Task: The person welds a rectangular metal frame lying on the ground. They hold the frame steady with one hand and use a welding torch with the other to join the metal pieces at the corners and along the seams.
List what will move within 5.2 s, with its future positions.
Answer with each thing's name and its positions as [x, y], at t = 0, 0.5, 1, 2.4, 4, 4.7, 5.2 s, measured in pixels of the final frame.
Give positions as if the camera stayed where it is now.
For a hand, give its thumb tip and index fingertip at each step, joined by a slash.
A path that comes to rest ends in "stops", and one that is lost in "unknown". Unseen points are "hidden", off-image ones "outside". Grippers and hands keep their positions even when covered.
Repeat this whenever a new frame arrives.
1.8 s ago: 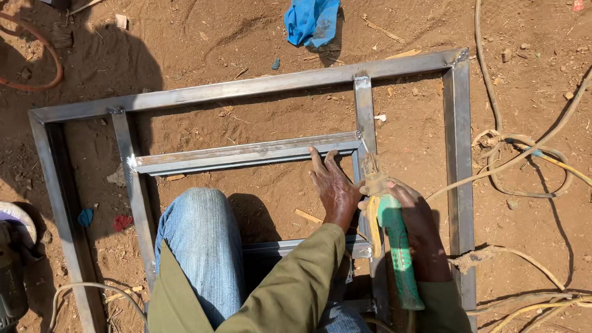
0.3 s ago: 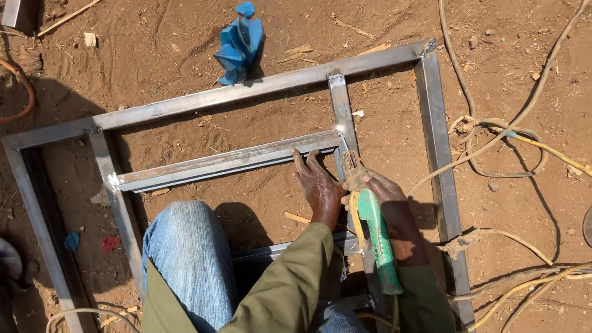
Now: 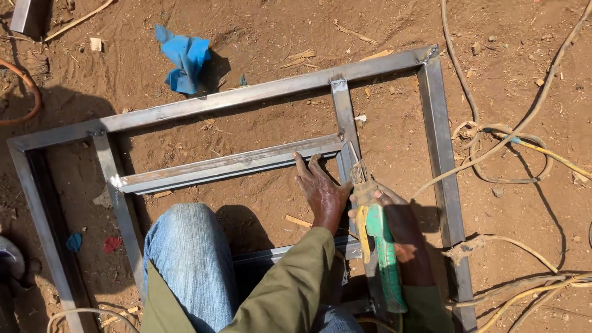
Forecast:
green and yellow welding electrode holder: [376, 222] [375, 223] [374, 222] hidden hidden hidden [308, 119]
left hand: [347, 184]/[320, 157] [349, 181]/[320, 155] [349, 179]/[319, 154] [265, 182]/[259, 174] [199, 178]/[196, 181] [167, 187]/[168, 192] [174, 179]/[170, 191]

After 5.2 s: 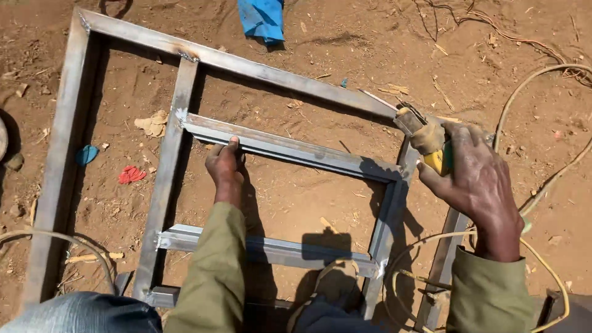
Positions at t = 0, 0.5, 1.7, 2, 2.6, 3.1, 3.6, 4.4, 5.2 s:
green and yellow welding electrode holder: [442, 155] [448, 221] [438, 223] [432, 224] stops
left hand: [237, 138]/[230, 149] [231, 142]/[225, 146] [390, 196]/[385, 191] [309, 155]/[297, 156] [263, 139]/[254, 146] [272, 141]/[268, 150] [275, 140]/[272, 154] [272, 140]/[269, 151] [257, 139]/[244, 144]
right hand: [423, 169]/[443, 127] [438, 223]/[466, 207] [430, 217]/[459, 207] [436, 223]/[429, 211] [381, 221]/[402, 216] [384, 222]/[402, 218] [392, 223]/[403, 219] [396, 224]/[405, 220] [389, 221]/[400, 219]

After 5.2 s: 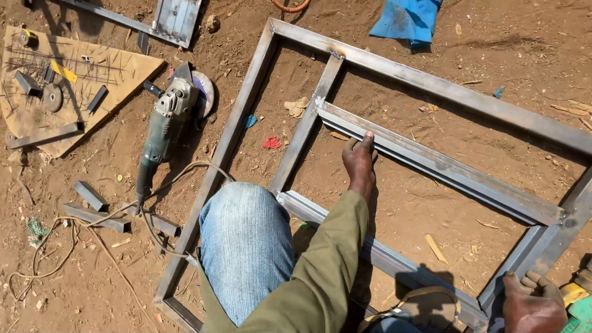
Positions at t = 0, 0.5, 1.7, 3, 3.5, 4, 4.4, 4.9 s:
left hand: [370, 133]/[357, 138] [341, 132]/[336, 138] [355, 130]/[352, 134] [358, 132]/[355, 138] [358, 132]/[353, 137] [356, 132]/[354, 136] [354, 132]/[346, 138] [357, 131]/[351, 137]

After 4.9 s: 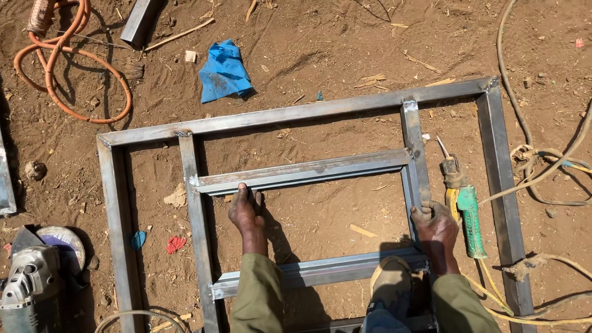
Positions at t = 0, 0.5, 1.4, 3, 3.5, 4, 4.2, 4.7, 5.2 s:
green and yellow welding electrode holder: [465, 201] [465, 201] [465, 201] [460, 136] [304, 130] [297, 132] [298, 134] [295, 139] [302, 146]
left hand: [241, 183]/[241, 190] [241, 185]/[238, 193] [339, 197]/[321, 172] [329, 186]/[317, 171] [328, 188]/[320, 175] [330, 192]/[325, 188] [330, 191]/[324, 187] [329, 196]/[322, 193] [327, 199]/[321, 194]
right hand: [413, 210]/[424, 206] [415, 210]/[426, 206] [411, 209]/[423, 204] [426, 165]/[428, 121] [297, 157]/[274, 130] [275, 168]/[269, 138] [276, 167]/[273, 138] [283, 171]/[272, 144] [287, 175]/[270, 145]

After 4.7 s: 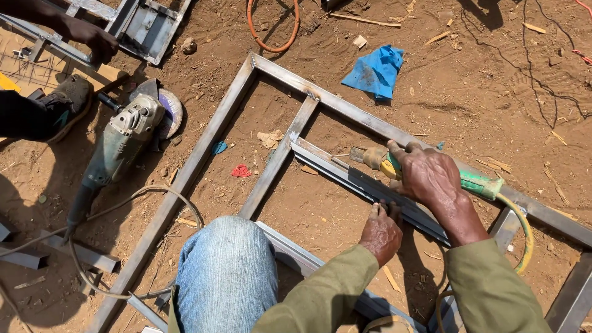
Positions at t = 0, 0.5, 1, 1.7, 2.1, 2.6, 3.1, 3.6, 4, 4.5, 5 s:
green and yellow welding electrode holder: [412, 170] [415, 181] [416, 182] [414, 185] [415, 186] [414, 186] [415, 186] [500, 220] [553, 270] [548, 272] [547, 272]
left hand: [395, 235]/[387, 227] [394, 236]/[386, 227] [392, 234]/[386, 223] [394, 234]/[389, 220] [393, 233]/[388, 220] [393, 235]/[387, 221] [395, 234]/[390, 225] [393, 228]/[399, 209] stops
right hand: [391, 189]/[396, 162] [392, 195]/[395, 161] [388, 196]/[397, 166] [388, 197]/[395, 163] [389, 196]/[397, 161] [388, 197]/[395, 162] [393, 194]/[402, 159] [480, 234]/[486, 188] [525, 283]/[535, 237] [527, 281]/[531, 240] [527, 284]/[530, 242]

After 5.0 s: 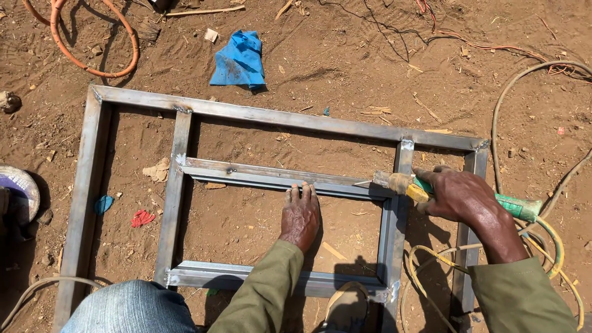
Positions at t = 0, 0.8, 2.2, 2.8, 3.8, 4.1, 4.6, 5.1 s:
green and yellow welding electrode holder: [435, 191] [432, 192] [432, 197] [433, 199] [399, 315] outside hidden hidden
left hand: [312, 206]/[312, 185] [312, 206]/[311, 184] [310, 207]/[312, 185] [312, 205]/[312, 184] [296, 185]/[302, 180] [292, 197]/[304, 181] [288, 209]/[302, 193] [304, 290]/[309, 271]
right hand: [423, 209]/[415, 171] [419, 212]/[414, 173] [418, 215]/[412, 176] [420, 214]/[416, 174] [377, 320]/[419, 292] outside/[398, 332] unknown

